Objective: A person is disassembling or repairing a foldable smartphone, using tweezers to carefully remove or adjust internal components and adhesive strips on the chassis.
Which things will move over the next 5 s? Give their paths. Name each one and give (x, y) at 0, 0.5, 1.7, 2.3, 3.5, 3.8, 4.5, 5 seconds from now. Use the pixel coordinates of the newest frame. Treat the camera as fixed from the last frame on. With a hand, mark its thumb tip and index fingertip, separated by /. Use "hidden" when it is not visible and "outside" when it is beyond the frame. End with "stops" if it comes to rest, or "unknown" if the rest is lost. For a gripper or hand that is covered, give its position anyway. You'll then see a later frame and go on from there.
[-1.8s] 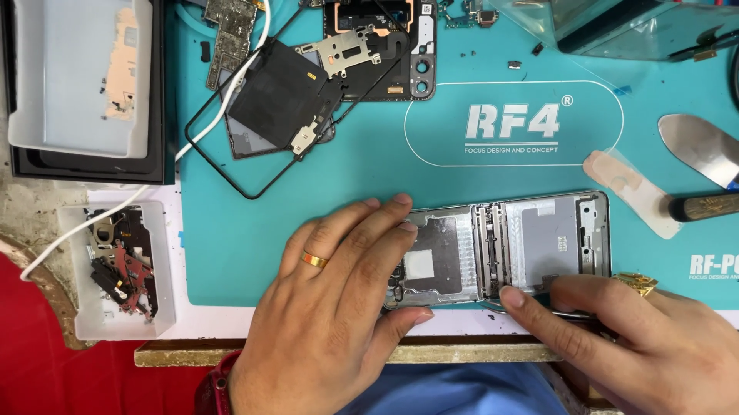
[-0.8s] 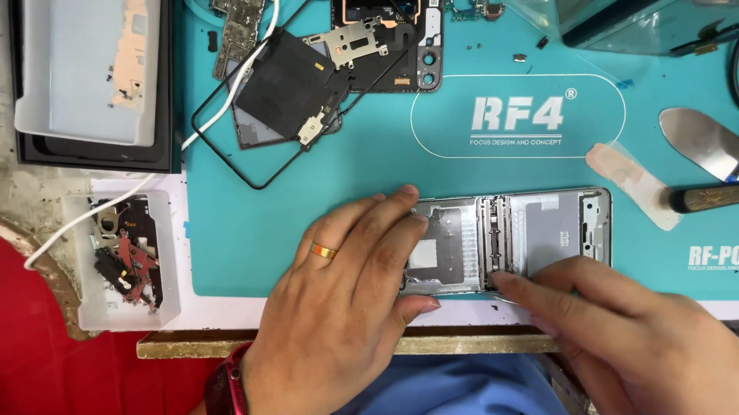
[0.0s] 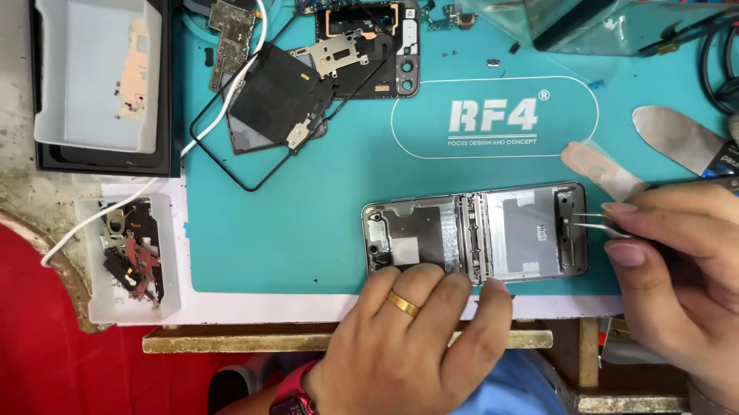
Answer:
foldable phone chassis: (475, 236) (477, 239) (452, 241) (449, 240) (455, 244) (451, 244) (452, 245) (470, 243)
curved metal tweezers: (633, 234) (635, 233) (465, 304) (465, 308) (464, 306) (468, 307) (595, 269) (590, 272)
left hand: (486, 296)/(494, 291) (434, 333)/(450, 339) (368, 292)/(361, 228) (370, 292)/(354, 226) (368, 295)/(354, 229) (367, 294)/(354, 229) (400, 314)/(406, 302) (420, 297)/(430, 274)
right hand: (621, 245)/(618, 212) (619, 242)/(614, 210) (484, 333)/(437, 292) (479, 325)/(432, 296) (485, 334)/(438, 294) (487, 341)/(441, 294) (581, 276)/(586, 245) (572, 267)/(569, 240)

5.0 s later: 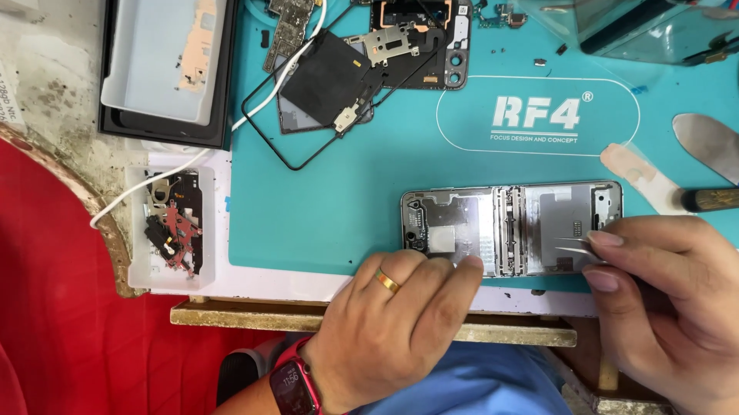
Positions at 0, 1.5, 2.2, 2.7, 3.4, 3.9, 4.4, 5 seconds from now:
curved metal tweezers: (621, 270) (504, 297) (494, 299) (504, 298) (505, 299) (519, 298) (630, 278) (586, 310)
left hand: (459, 280)/(471, 259) (400, 279)/(399, 234) (402, 277)/(398, 211) (401, 279)/(397, 210) (401, 280)/(397, 215) (399, 279)/(396, 213) (420, 300)/(436, 263) (449, 401)/(460, 399)
right hand: (602, 265)/(602, 238) (522, 324)/(476, 286) (513, 333)/(470, 284) (530, 321)/(477, 281) (529, 320)/(472, 284) (537, 327)/(484, 282) (617, 295)/(626, 261) (575, 304)/(574, 280)

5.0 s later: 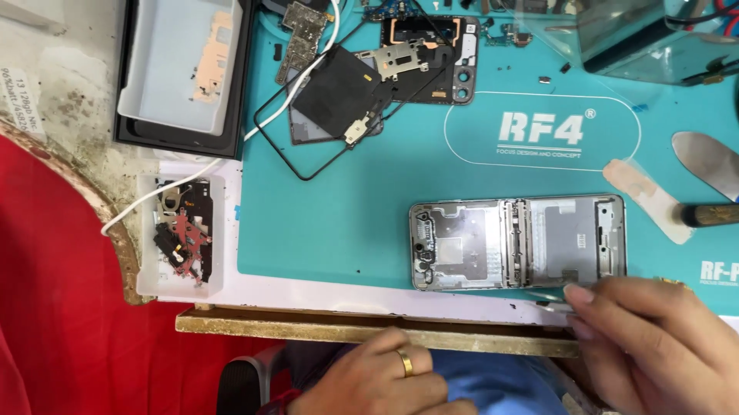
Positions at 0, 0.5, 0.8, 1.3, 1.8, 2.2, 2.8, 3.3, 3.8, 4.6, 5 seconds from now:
foldable phone chassis: (516, 243) (516, 243) (511, 236) (507, 241) (494, 230) (496, 215) (498, 220) stops
curved metal tweezers: (591, 316) (505, 315) (476, 312) (720, 378) (717, 350) (702, 330) (632, 311) (615, 316) (592, 326) (604, 315) (602, 288)
left hand: (457, 404)/(467, 402) (373, 283)/(382, 234) (378, 243)/(416, 195) (435, 264)/(464, 191) (470, 332)/(460, 265) (515, 329)/(488, 278) (482, 328)/(473, 206) (481, 321)/(466, 199) (485, 318)/(468, 199) stops
right hand: (580, 310)/(579, 287) (517, 333)/(468, 298) (498, 318)/(453, 297) (628, 370)/(579, 294) (653, 321)/(583, 254) (658, 318)/(675, 294) (651, 332)/(598, 303) (631, 375)/(583, 311) (614, 345)/(566, 315) (648, 349)/(582, 312) (638, 287)/(578, 280)

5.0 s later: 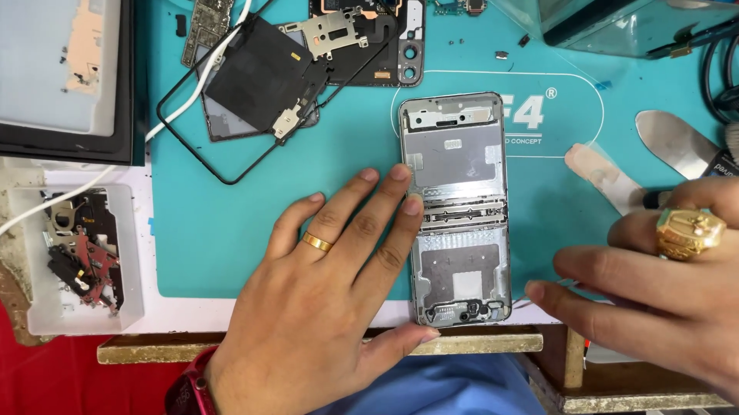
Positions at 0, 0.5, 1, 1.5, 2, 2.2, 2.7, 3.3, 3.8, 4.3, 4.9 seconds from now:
curved metal tweezers: (566, 288) (555, 284) (557, 284) (550, 280) (558, 266) (555, 278) (566, 310) (567, 297) (555, 363) (599, 374) (562, 328)
right hand: (603, 285)/(541, 280) (565, 292)/(528, 290) (574, 283)/(534, 289) (549, 285)/(530, 290) (559, 279)/(533, 286) (554, 297)/(528, 297) (585, 349)/(543, 311) (586, 327)/(539, 297) (539, 355)/(536, 314) (563, 372)/(565, 324) (559, 350)/(521, 305)

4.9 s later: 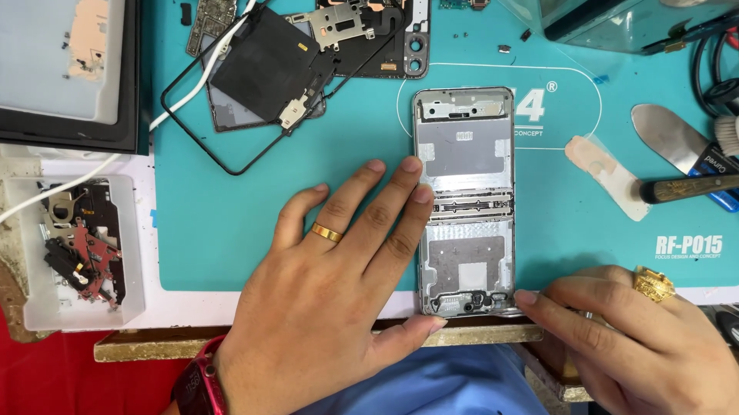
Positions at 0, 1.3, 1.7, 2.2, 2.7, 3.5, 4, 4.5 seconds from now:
foldable phone chassis: (466, 205) (473, 204) (472, 203) (476, 200) (470, 209) (416, 255) (421, 251) (408, 274)
curved metal tweezers: (568, 314) (597, 319) (605, 322) (688, 351) (682, 330) (653, 315) (620, 264) (637, 281)
left hand: (445, 316)/(428, 190) (545, 355)/(563, 325) (531, 303)/(541, 304) outside/(469, 398) (443, 277)/(534, 231) (509, 262)/(431, 227) (519, 259)/(437, 209) (414, 383)/(457, 244)
right hand: (566, 335)/(527, 293) (602, 307)/(589, 294) (600, 315)/(590, 296) (626, 347)/(608, 292) (652, 343)/(626, 308) (636, 313)/(643, 293) (618, 276)/(612, 246) (620, 280)/(611, 258)

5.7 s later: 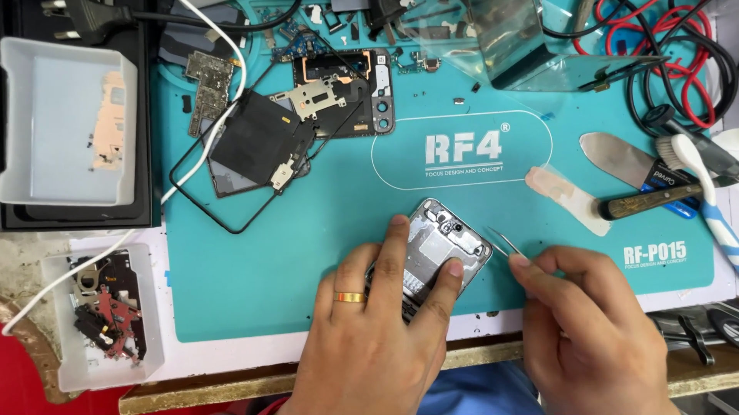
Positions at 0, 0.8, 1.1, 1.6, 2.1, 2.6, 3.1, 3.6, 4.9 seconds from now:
curved metal tweezers: (538, 277) (547, 280) (542, 276) (529, 263) (546, 275) (551, 259) (542, 266) (546, 277) (549, 289)
left hand: (441, 291)/(462, 256) (441, 296)/(462, 264) (440, 299)/(462, 265) (438, 300)/(463, 263) (433, 301)/(462, 264) (434, 294)/(457, 261) (436, 288)/(460, 260) (439, 288)/(463, 258) (438, 306)/(465, 265)
right hand: (549, 288)/(516, 260) (567, 298)/(526, 270) (562, 293)/(522, 266) (548, 279)/(514, 254) (560, 289)/(534, 279) (548, 264)/(540, 254) (553, 278)/(527, 270) (552, 287)/(523, 271) (553, 293)/(531, 275)

